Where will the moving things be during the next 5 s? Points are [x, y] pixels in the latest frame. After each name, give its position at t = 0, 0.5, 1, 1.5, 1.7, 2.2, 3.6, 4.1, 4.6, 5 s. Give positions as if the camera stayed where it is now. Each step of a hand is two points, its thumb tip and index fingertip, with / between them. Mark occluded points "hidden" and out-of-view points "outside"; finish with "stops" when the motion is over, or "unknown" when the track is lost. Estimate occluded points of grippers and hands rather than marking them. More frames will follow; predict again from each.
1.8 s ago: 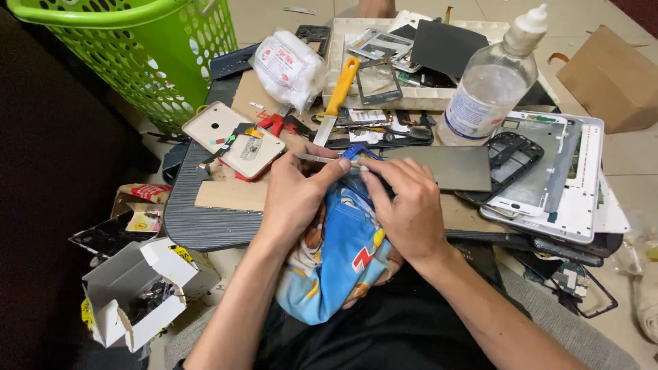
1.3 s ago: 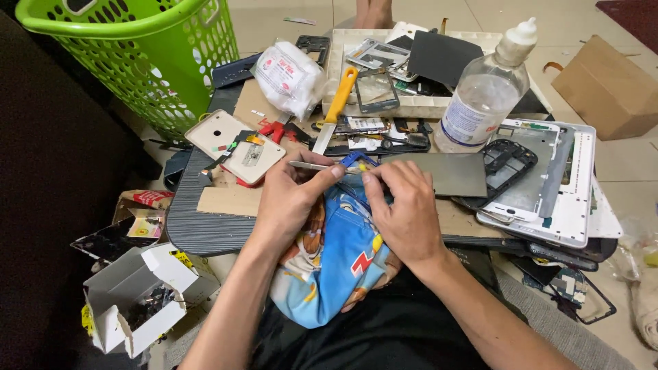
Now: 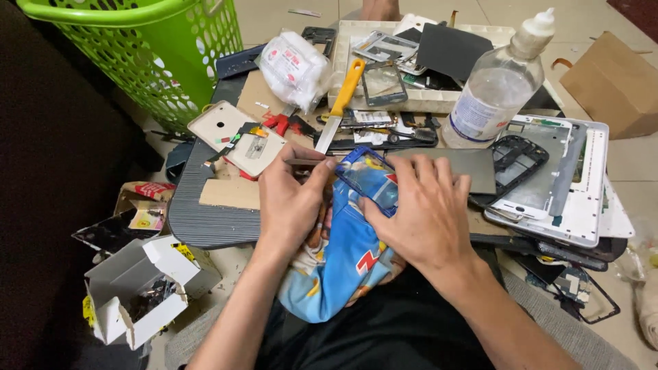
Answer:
metal tweezers with cotton tip: [311, 162] [292, 160] [286, 161] [310, 169] [315, 171] [322, 179] [318, 178] stops
blue plastic phone frame: [372, 180] [374, 173] [380, 161] [370, 176] stops
left hand: [331, 165]/[324, 159] [307, 157]/[301, 156] [302, 157]/[296, 159] [326, 169]/[320, 163] [329, 171]/[323, 166] [337, 182]/[335, 177] [334, 181]/[331, 176] [334, 178]/[330, 173] [335, 182]/[332, 176] [330, 179]/[327, 173]
right hand: [361, 199]/[389, 163] [377, 191]/[389, 142] [371, 199]/[396, 140] [357, 194]/[378, 158] [356, 194]/[380, 154] stops

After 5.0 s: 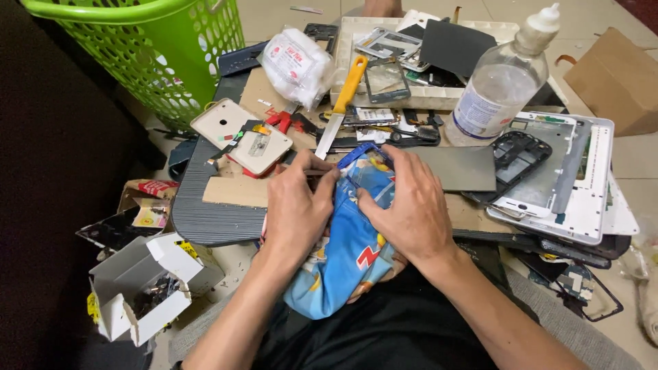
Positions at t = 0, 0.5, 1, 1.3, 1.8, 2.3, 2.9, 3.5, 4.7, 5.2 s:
metal tweezers with cotton tip: [319, 173] [321, 176] [309, 163] [305, 145] [306, 134] [317, 157] [321, 164] [321, 163] [322, 165] [324, 168]
blue plastic phone frame: [371, 175] [371, 175] [373, 171] [380, 153] [377, 139] [378, 167] stops
left hand: [333, 175]/[330, 169] [335, 177]/[333, 171] [324, 167]/[321, 161] [320, 148]/[315, 144] [325, 136]/[319, 131] [334, 157]/[327, 154] [336, 165]/[333, 162] [333, 164]/[332, 161] [334, 167]/[334, 162] [334, 169]/[335, 165]
right hand: [363, 192]/[384, 145] [361, 190]/[383, 148] [362, 187]/[387, 154] [376, 190]/[401, 131] [377, 165]/[394, 123] [366, 186]/[392, 140] [366, 190]/[388, 147] stops

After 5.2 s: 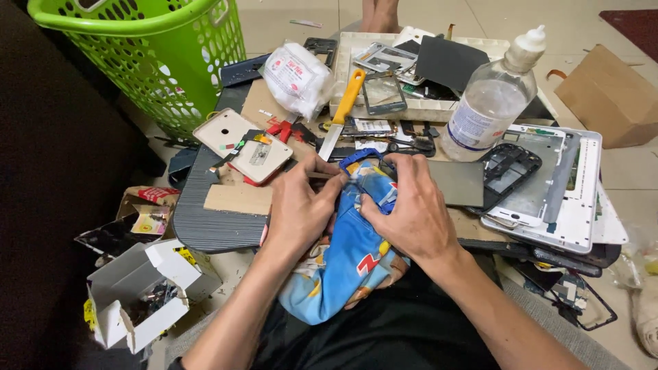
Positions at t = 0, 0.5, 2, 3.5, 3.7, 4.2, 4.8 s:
metal tweezers with cotton tip: [325, 176] [328, 176] [331, 173] [329, 180] [330, 179] [305, 166] [295, 162]
blue plastic phone frame: [374, 179] [374, 177] [373, 171] [371, 173] [371, 172] [371, 176] [376, 163]
left hand: [334, 177]/[335, 173] [342, 181]/[339, 176] [342, 173]/[336, 169] [342, 183]/[339, 179] [345, 184]/[341, 179] [323, 167]/[318, 164] [316, 161]/[308, 160]
right hand: [366, 198]/[387, 157] [367, 196]/[386, 158] [373, 188]/[373, 183] [366, 194]/[389, 152] [366, 194]/[389, 152] [364, 195]/[386, 158] [367, 177]/[393, 176]

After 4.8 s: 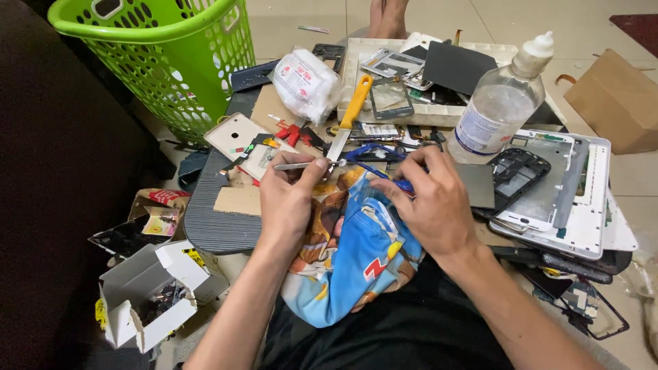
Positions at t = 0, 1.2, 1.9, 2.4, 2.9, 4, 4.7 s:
metal tweezers with cotton tip: [302, 165] [341, 188] [339, 185] [337, 181] [334, 177] [323, 170] [339, 185]
left hand: [323, 164]/[315, 163] [357, 189]/[355, 182] [356, 187]/[352, 183] [354, 182]/[351, 178] [350, 180]/[346, 176] [340, 171]/[336, 167] [356, 187]/[355, 183]
right hand: [373, 181]/[399, 179] [366, 189]/[384, 208] [366, 190]/[383, 207] [366, 191]/[384, 208] [367, 192]/[385, 209] [367, 196]/[382, 191] [365, 196]/[388, 204]

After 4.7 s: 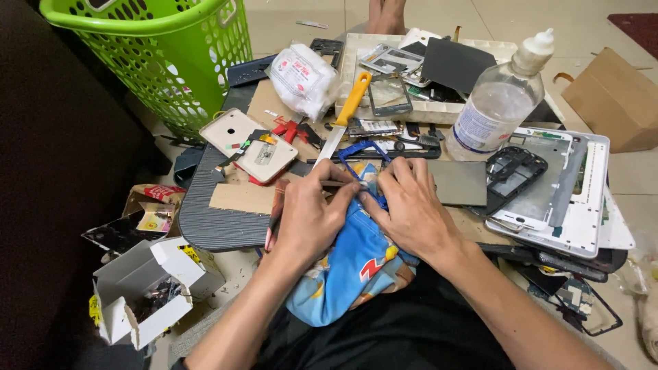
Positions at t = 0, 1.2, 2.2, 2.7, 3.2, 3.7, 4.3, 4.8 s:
metal tweezers with cotton tip: [337, 184] [335, 178] [336, 180] [329, 173] [329, 172] [336, 181] [338, 183] [322, 172]
left hand: [354, 186]/[353, 181] [349, 182]/[345, 179] [347, 181]/[348, 177] [346, 177]/[341, 171] [343, 176]/[339, 169] [350, 187]/[347, 182] [349, 184]/[345, 180] [341, 174]/[334, 170]
right hand: [363, 195]/[386, 203] [362, 202]/[385, 199] [362, 199]/[375, 187] [364, 197]/[375, 187] [363, 198]/[374, 187] [364, 198]/[375, 187] [364, 197]/[373, 186] [364, 205]/[370, 182]

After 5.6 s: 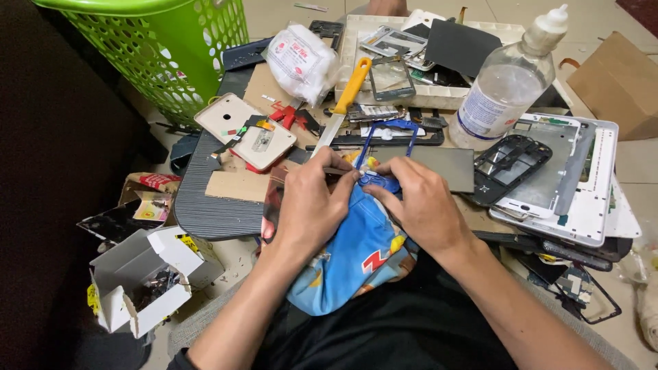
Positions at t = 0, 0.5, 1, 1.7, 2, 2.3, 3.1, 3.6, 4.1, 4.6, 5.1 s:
metal tweezers with cotton tip: [339, 172] [341, 170] [328, 166] [357, 187] hidden hidden hidden hidden hidden [351, 184] [334, 179]
left hand: [353, 175]/[349, 169] [355, 173]/[350, 167] [340, 170]/[337, 160] [367, 189]/[362, 185] [368, 185]/[364, 185] [365, 182]/[364, 182] [363, 185]/[362, 182] [365, 184]/[368, 185] [364, 182]/[366, 182] [357, 182]/[361, 182] [350, 179]/[347, 176]

